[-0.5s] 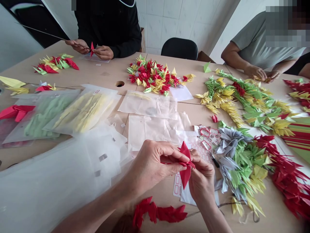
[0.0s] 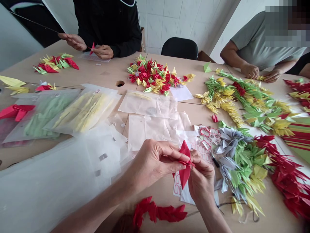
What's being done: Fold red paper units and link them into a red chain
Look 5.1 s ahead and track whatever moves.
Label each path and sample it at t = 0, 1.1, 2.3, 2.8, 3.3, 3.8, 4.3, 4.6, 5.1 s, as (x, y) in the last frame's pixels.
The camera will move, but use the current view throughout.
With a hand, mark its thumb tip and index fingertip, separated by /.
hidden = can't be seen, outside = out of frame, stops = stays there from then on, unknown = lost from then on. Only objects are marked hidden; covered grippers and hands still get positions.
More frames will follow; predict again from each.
left hand: (190, 166)/(194, 161) (189, 161)/(191, 150) (188, 161)/(185, 161) (186, 158)/(182, 158) (188, 158)/(181, 158) (186, 158)/(182, 158) (188, 164)/(189, 166) (190, 161)/(187, 162) (189, 159)/(187, 159)

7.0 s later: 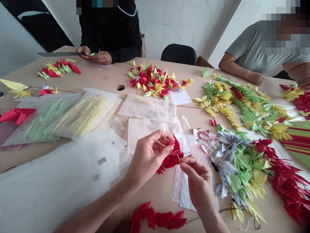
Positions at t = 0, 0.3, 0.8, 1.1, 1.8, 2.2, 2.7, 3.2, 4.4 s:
red folded paper crane: (175, 149) (175, 148) (177, 149) (176, 150) (176, 149) (178, 150) (184, 162) (184, 164) (184, 166)
left hand: (174, 146)/(174, 144) (175, 145)/(173, 144) (175, 146)/(173, 145) (177, 147)/(175, 144) (177, 147)/(174, 144) (177, 148)/(177, 148) (186, 164)/(185, 161) (188, 165)/(184, 163) (188, 170)/(181, 165)

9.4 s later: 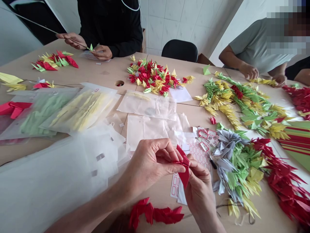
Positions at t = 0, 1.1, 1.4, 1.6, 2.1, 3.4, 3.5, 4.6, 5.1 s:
red folded paper crane: (184, 166) (185, 167) (184, 166) (184, 166) (184, 167) (184, 167) (184, 166) (184, 167) (177, 166)
left hand: (189, 171)/(176, 166) (191, 171)/(175, 167) (190, 171)/(176, 168) (191, 171)/(175, 167) (191, 173)/(175, 169) (188, 172)/(179, 171) (189, 172)/(179, 171) (187, 171)/(180, 170) (181, 158)/(178, 157)
right hand: (186, 169)/(187, 163) (187, 170)/(187, 164) (186, 170)/(187, 164) (186, 171)/(187, 165) (185, 171)/(187, 165) (186, 170)/(187, 165) (185, 170)/(186, 165) (185, 170)/(185, 165) (180, 167)/(181, 164)

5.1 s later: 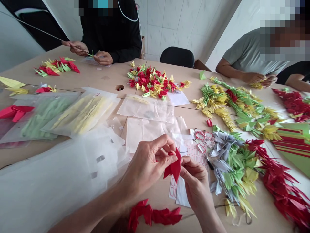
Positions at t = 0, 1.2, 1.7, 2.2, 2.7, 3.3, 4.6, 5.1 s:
red folded paper crane: (174, 165) (165, 156) (167, 152) (167, 147) (168, 153) (167, 149) (171, 158) (171, 158)
left hand: (178, 157)/(175, 156) (165, 153)/(167, 153) (172, 148)/(172, 142) (167, 150)/(165, 151) (167, 158)/(165, 158) (166, 153)/(165, 153) (170, 170)/(167, 158) (170, 160)/(171, 160)
right hand: (178, 167)/(178, 164) (190, 157)/(185, 156) (173, 150)/(171, 149) (171, 150)/(174, 145) (168, 152)/(168, 154) (170, 148)/(168, 148) (173, 162)/(168, 155) (175, 175)/(179, 147)

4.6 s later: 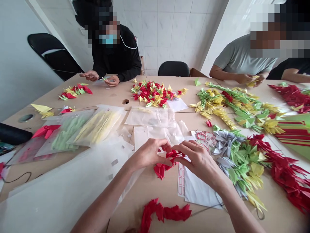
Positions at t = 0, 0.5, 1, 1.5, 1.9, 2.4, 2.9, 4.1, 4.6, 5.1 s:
red folded paper crane: (173, 155) (174, 155) (174, 156) (175, 154) (174, 152) (171, 151) (170, 151) (167, 148) (165, 146) (164, 145)
short chain of red paper cranes on string: (162, 168) (163, 165) (164, 166) (164, 165) (164, 162) (163, 162) (163, 163) (157, 161) stops
left hand: (174, 164)/(171, 155) (173, 156)/(174, 157) (173, 158)/(173, 162) (174, 156)/(178, 157) (175, 147)/(176, 155) (172, 146)/(169, 152) (170, 154)/(173, 150) (168, 145)/(163, 147) (170, 144)/(163, 146) (170, 145)/(168, 145)
right hand: (175, 157)/(171, 152) (178, 166)/(178, 143) (179, 152)/(177, 159) (179, 143)/(182, 153) (178, 140)/(177, 148) (197, 158)/(196, 161) (197, 159)/(196, 162) (175, 159)/(170, 157) stops

